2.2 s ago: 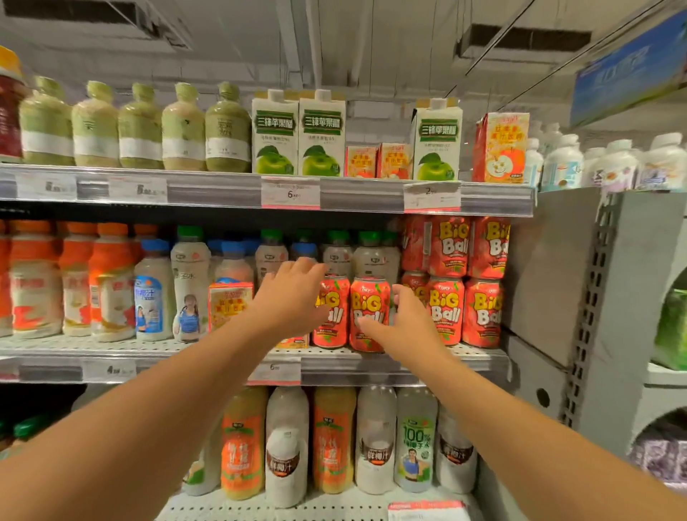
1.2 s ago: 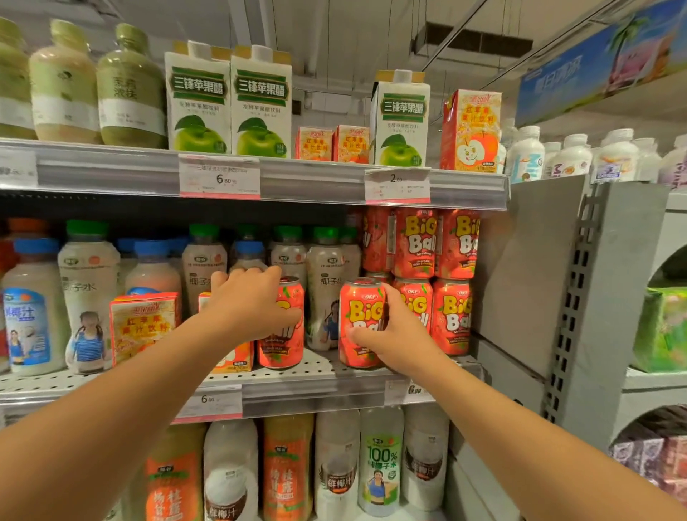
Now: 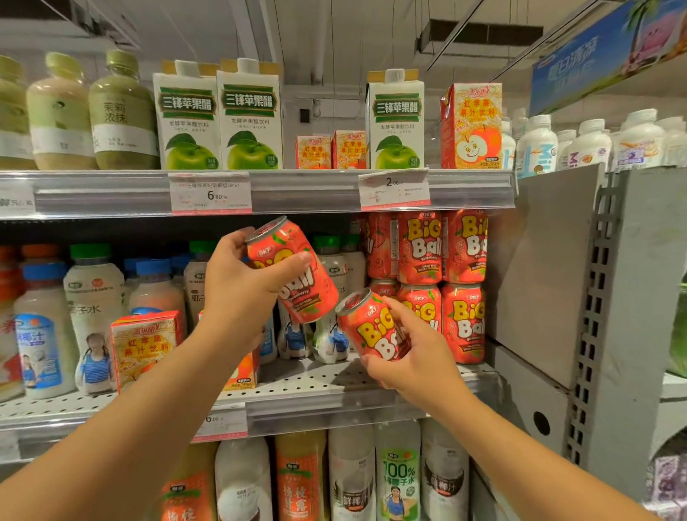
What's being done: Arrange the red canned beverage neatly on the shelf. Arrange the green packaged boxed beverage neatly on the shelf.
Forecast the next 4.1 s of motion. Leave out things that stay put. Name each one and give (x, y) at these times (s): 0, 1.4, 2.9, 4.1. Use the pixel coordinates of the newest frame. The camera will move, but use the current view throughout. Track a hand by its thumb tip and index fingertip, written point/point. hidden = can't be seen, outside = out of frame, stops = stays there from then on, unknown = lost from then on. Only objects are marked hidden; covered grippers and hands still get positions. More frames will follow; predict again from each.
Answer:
red Big Ball can: (292, 271) (371, 247) (369, 254) (369, 254)
green and white apple drink carton: (396, 121) (396, 121) (396, 121) (327, 118)
left hand: (307, 256)/(259, 229) (392, 267)/(366, 237) (280, 223)/(280, 187) (273, 210)/(260, 158)
right hand: (364, 359)/(374, 297) (350, 339)/(391, 300) (388, 218)/(389, 214) (297, 134)/(344, 116)

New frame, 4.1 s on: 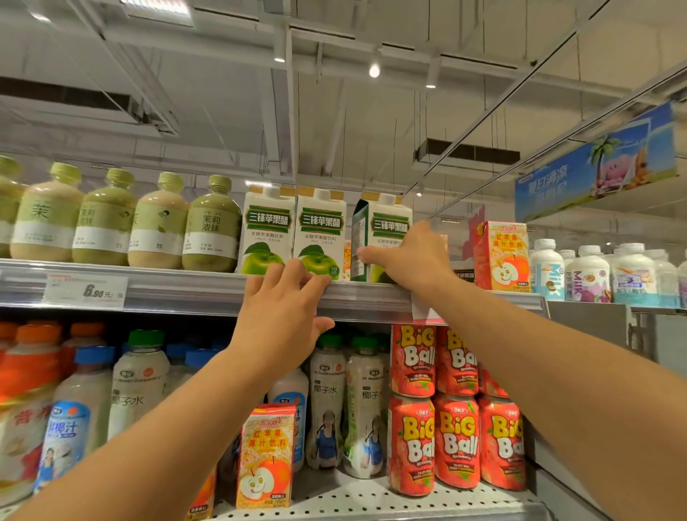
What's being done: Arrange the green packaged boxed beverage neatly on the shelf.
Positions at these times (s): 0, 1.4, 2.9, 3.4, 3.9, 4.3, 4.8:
orange apple juice box: (266, 457) (266, 457) (306, 432) (454, 231) (445, 252) (445, 257) (455, 257)
left hand: (335, 317)/(327, 269) (292, 314)/(291, 260) (300, 312)/(299, 268) (354, 302)/(337, 272) stops
right hand: (357, 250)/(396, 237) (353, 289)/(363, 259) (310, 426)/(309, 378) (454, 216)/(454, 175) (439, 237)/(437, 223) (410, 264)/(415, 215) (426, 270)/(429, 218)

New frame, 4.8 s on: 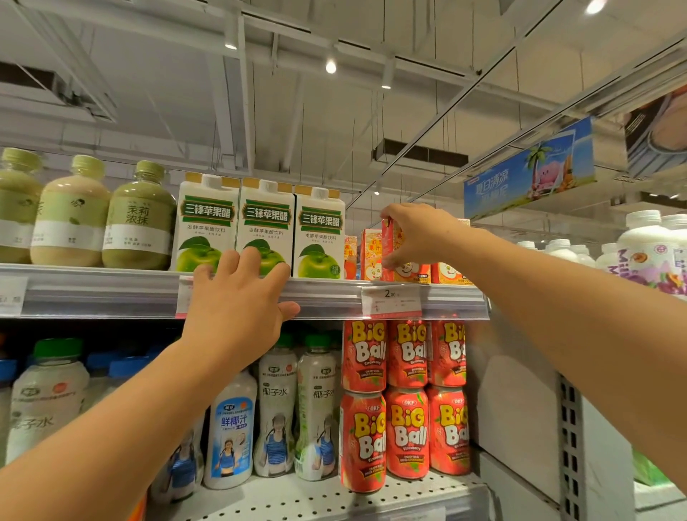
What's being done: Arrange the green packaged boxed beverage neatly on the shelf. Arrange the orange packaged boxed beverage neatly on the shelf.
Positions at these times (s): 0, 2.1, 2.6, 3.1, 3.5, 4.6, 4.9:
orange apple juice box: hidden hidden (277, 455) (378, 227) (371, 241) stops
left hand: (298, 300)/(282, 267) (195, 301)/(199, 260) (242, 308)/(255, 259) (272, 303)/(273, 264) stops

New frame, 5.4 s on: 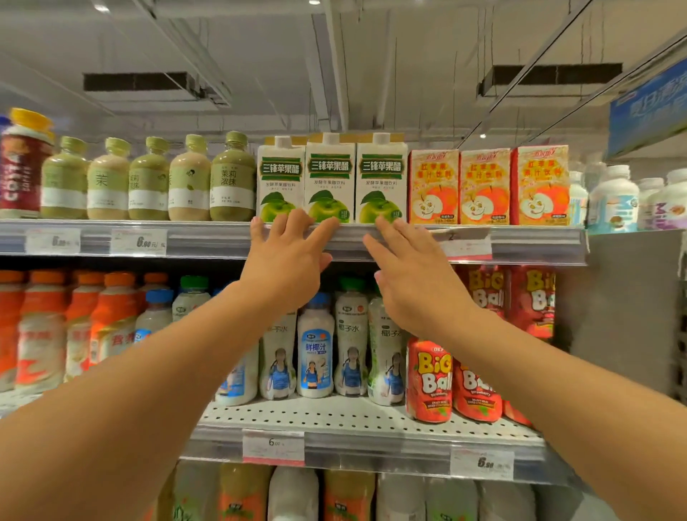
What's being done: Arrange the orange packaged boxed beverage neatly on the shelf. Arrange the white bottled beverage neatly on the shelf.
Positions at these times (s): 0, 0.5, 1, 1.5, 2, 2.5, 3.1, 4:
white coconut water bottle with green cap: (191, 301) (191, 301) (191, 301) (191, 301) (191, 301) (191, 301) (178, 342) (176, 344)
left hand: (327, 249)/(333, 210) (200, 260)/(209, 210) (158, 264)/(177, 220) (153, 282)/(172, 223) (151, 305)/(172, 251) (198, 296)/(198, 264) (198, 316)/(182, 277) (198, 315)/(178, 277)
right hand: (377, 270)/(366, 226) (367, 297)/(363, 234) (362, 302)/(369, 233) (309, 302)/(285, 227) (312, 308)/(292, 232) (311, 307)/(288, 230) (311, 351)/(296, 298) (301, 308)/(328, 290)

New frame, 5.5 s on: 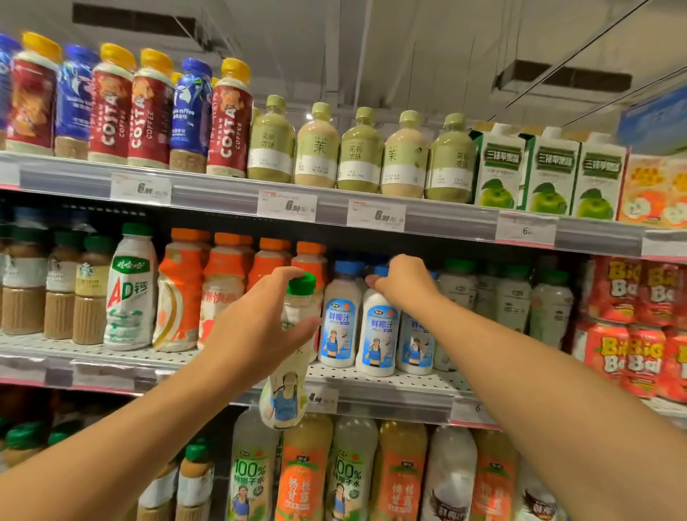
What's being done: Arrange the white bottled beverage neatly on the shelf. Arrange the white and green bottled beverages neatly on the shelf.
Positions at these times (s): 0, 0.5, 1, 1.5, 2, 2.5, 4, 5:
white coconut water bottle with green cap: (290, 352) (314, 349) (387, 346) (503, 340) (503, 325) (490, 321) (481, 313) (481, 313)
left hand: (323, 320)/(303, 268) (346, 315)/(326, 267) (425, 309)/(398, 264) (537, 304)/(512, 238) (418, 273)/(447, 208) (414, 278)/(444, 212) (399, 456)/(417, 399) (474, 439)/(470, 427)
right hand: (367, 274)/(387, 279) (368, 275)/(390, 266) (393, 367)/(401, 299) (478, 342)/(527, 287) (490, 323)/(518, 313) (479, 349)/(505, 344) (584, 468)/(546, 406) (573, 470)/(547, 405)

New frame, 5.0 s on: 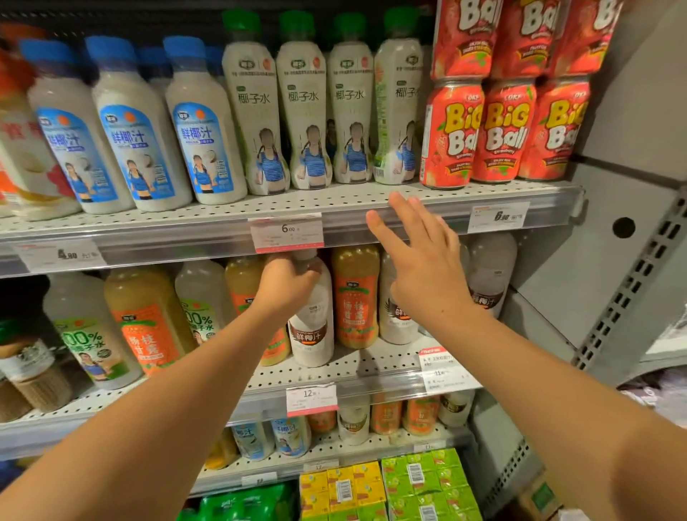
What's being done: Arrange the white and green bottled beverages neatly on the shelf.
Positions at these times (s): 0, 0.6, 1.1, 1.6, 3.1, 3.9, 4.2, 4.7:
large white bottle with white cap: (311, 312) (305, 320) (335, 425) (441, 445) (552, 357) (514, 337) (483, 310) (453, 300)
100% coconut water bottle with green cap and label: (427, 304) (427, 304) (427, 304) (427, 304) (444, 294) (468, 305) (398, 324) (356, 328)
left hand: (315, 264)/(309, 253) (309, 300)/(299, 276) (339, 392)/(333, 363) (483, 397)/(467, 376) (451, 246)/(430, 243) (473, 270)/(461, 264) (408, 278)/(396, 272) (366, 282)/(355, 280)
right hand: (403, 273)/(374, 210) (382, 373)/(370, 299) (300, 496)/(348, 388) (417, 495)/(473, 379) (550, 362)/(600, 307) (507, 343)/(539, 295) (468, 307)/(505, 262) (434, 289)/(471, 273)

